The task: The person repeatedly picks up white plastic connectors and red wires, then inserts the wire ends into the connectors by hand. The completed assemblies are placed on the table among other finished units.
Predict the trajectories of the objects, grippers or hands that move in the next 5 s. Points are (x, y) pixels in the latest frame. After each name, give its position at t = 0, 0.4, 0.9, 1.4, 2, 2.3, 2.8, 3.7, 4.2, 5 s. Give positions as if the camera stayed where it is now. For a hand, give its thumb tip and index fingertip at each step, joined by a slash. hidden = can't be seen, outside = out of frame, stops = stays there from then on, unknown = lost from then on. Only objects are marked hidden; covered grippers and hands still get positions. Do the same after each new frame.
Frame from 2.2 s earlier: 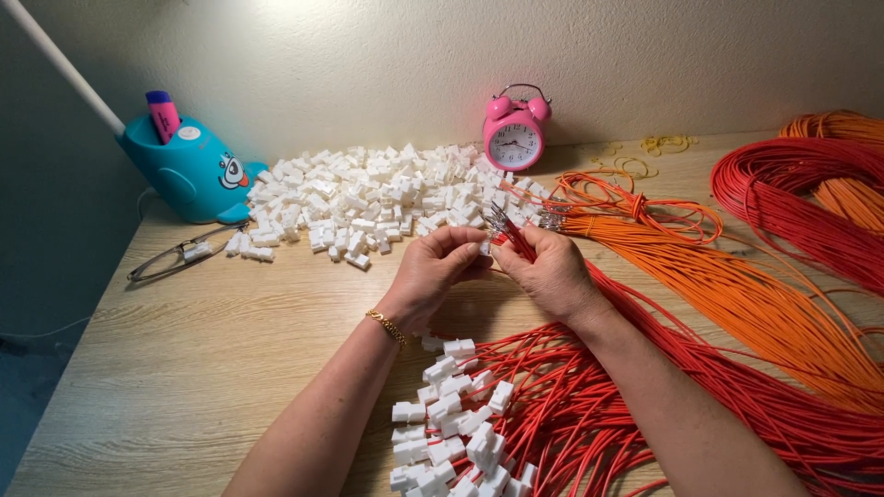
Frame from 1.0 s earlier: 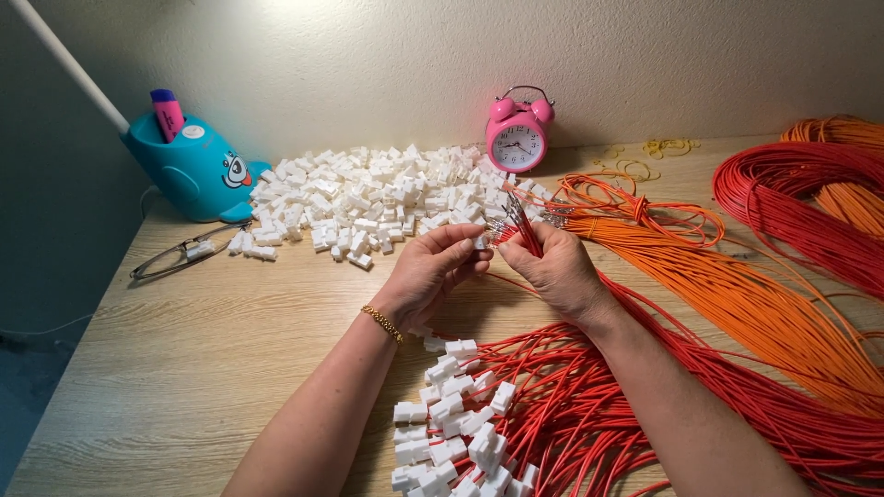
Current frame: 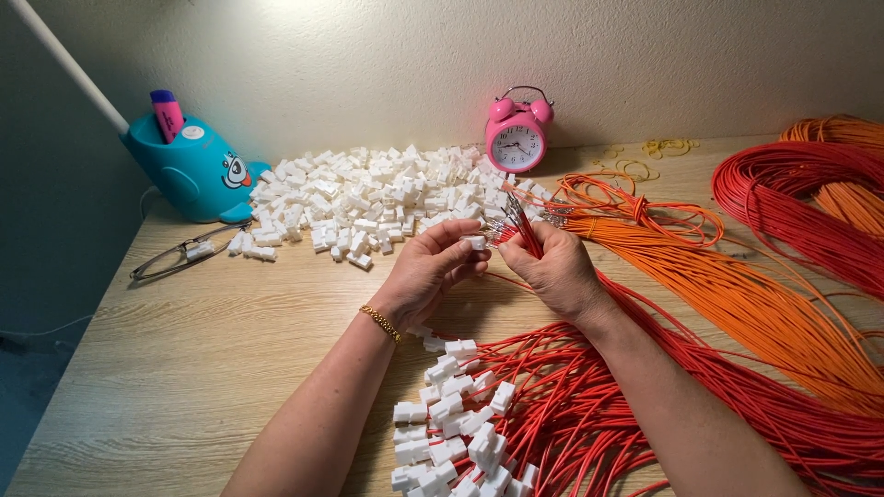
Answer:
bunch of red wires: (529, 235) (525, 237) (523, 237) (522, 236) (522, 236) (523, 236) (548, 212) (552, 211) (497, 251) (491, 255)
white plastic connector: (475, 242) (481, 246) (481, 246) (485, 248) (484, 247) (484, 245) (483, 245) (463, 311) (448, 357) (444, 333)
single red wire: hidden hidden hidden hidden hidden hidden (527, 267) (527, 282) (497, 353) (490, 329)
left hand: (471, 242)/(478, 223) (478, 246)/(482, 227) (478, 246)/(483, 226) (481, 248)/(486, 230) (481, 247)/(484, 229) (477, 243)/(481, 226) (484, 246)/(492, 232) (491, 284)/(493, 275) (465, 344)/(469, 335) (381, 237)/(380, 233)
right hand: (503, 250)/(511, 253) (498, 253)/(508, 258) (499, 255)/(507, 260) (499, 257)/(506, 260) (495, 250)/(501, 255) (501, 248)/(506, 253) (531, 217)/(531, 232) (532, 206)/(531, 228) (483, 259)/(486, 270) (483, 267)/(483, 269)

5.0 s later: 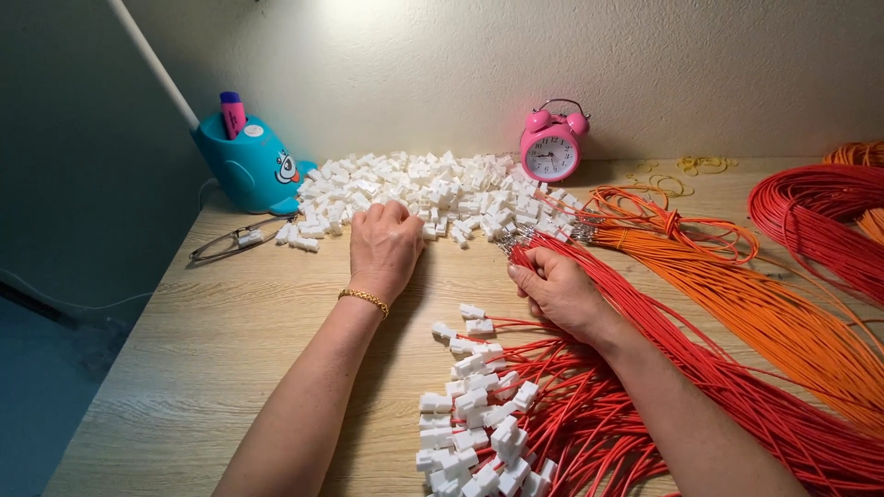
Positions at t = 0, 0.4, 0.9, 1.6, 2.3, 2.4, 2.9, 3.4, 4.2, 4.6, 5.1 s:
bunch of red wires: (521, 258) (529, 251) (527, 251) (539, 247) (550, 245) (550, 243) (547, 245) (546, 245) (548, 244) (549, 244) (556, 243)
white plastic connector: hidden (470, 235) hidden hidden (483, 238) (484, 240) (497, 251) (494, 250) stops
left hand: (415, 236)/(414, 232) (484, 241)/(472, 229) (499, 241)/(503, 239) (508, 257)/(506, 257) (475, 241)/(487, 221) (476, 244)/(487, 222) (491, 255)/(500, 233) (491, 257)/(499, 234) (486, 251)/(496, 225) (483, 250)/(492, 223) (480, 249)/(490, 233)
right hand: (512, 269)/(511, 272) (520, 261)/(521, 271) (518, 263)/(520, 273) (523, 254)/(526, 272) (531, 253)/(537, 262) (529, 254)/(535, 262) (527, 256)/(532, 263) (525, 257)/(532, 265) (526, 257)/(531, 263) (525, 255)/(530, 259) (533, 252)/(537, 250)

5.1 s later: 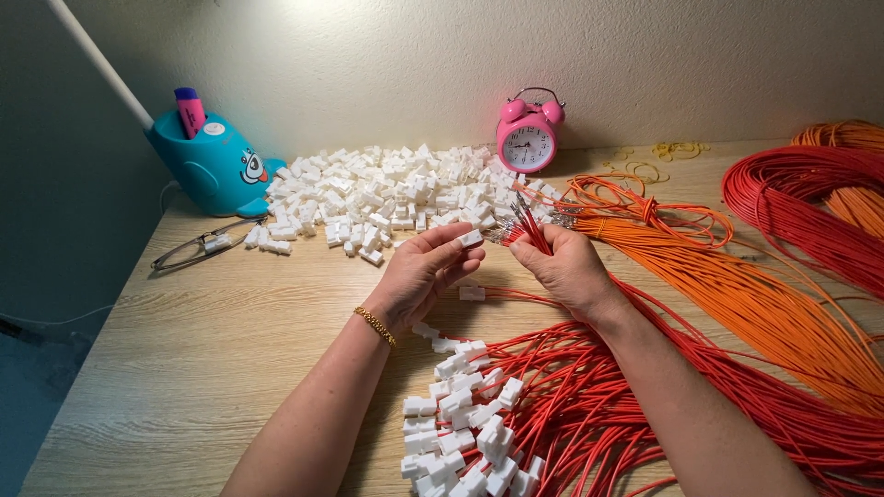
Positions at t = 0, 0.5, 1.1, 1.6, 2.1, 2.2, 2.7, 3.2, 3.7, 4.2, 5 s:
bunch of red wires: (536, 235) (533, 238) (530, 241) (527, 243) (526, 244) (526, 244) (526, 244) (541, 226) (507, 254) stops
white plastic connector: (470, 239) (473, 242) (476, 245) (482, 249) (486, 254) (486, 253) (487, 253) (485, 281) (465, 320) stops
single red wire: (504, 244) (503, 248) (501, 249) (500, 253) (501, 258) (501, 258) (501, 257) (519, 279) (510, 316) stops
left hand: (459, 244)/(468, 228) (461, 247)/(470, 230) (465, 246)/(474, 234) (471, 249)/(480, 237) (474, 253)/(483, 240) (474, 253)/(483, 240) (476, 251)/(485, 237) (480, 279)/(489, 274) (442, 246)/(449, 239) (469, 233)/(476, 223) (443, 233)/(447, 216)
right hand: (513, 246)/(517, 243) (512, 252)/(517, 246) (510, 252)/(513, 248) (505, 258)/(508, 255) (504, 260)/(505, 257) (504, 259)/(506, 256) (500, 256)/(505, 256) (520, 230)/(522, 240) (493, 264)/(496, 276) (494, 258)/(494, 264) (496, 255)/(498, 265)

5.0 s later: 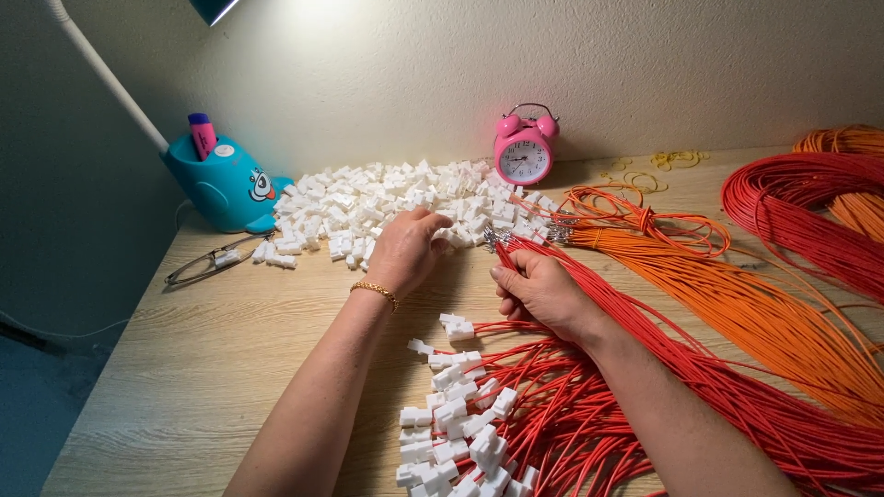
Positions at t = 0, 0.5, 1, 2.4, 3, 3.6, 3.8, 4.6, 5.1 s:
left hand: (443, 245)/(446, 228) (456, 244)/(452, 238) (464, 244)/(456, 221) (479, 249)/(479, 258) (476, 247)/(476, 256) (477, 248)/(476, 251) (476, 248)/(474, 253) (459, 251)/(467, 237) (472, 250)/(479, 234)

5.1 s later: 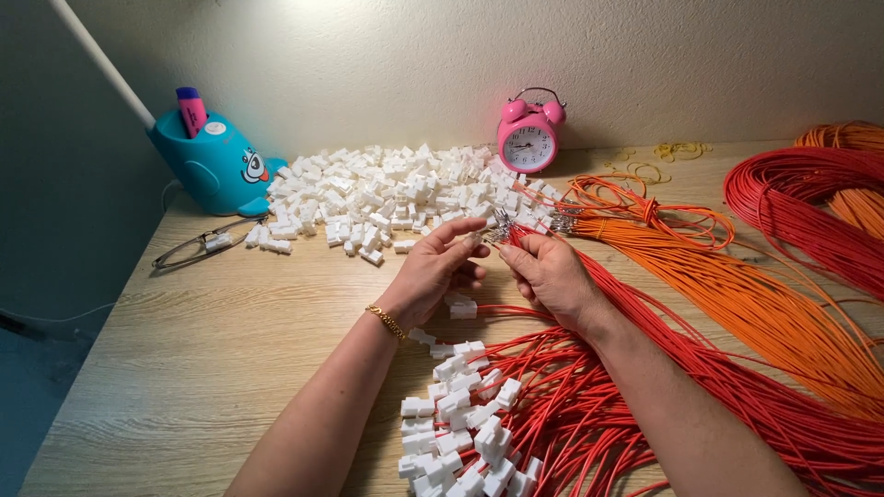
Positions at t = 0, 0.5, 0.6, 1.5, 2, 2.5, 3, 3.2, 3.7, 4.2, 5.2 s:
left hand: (476, 238)/(483, 222) (481, 240)/(484, 243) (470, 236)/(479, 227) (471, 244)/(480, 223) (476, 245)/(490, 229) (454, 228)/(460, 218) (457, 228)/(462, 213) (460, 231)/(463, 214) (459, 233)/(461, 217) (467, 237)/(469, 217) (475, 240)/(476, 221)

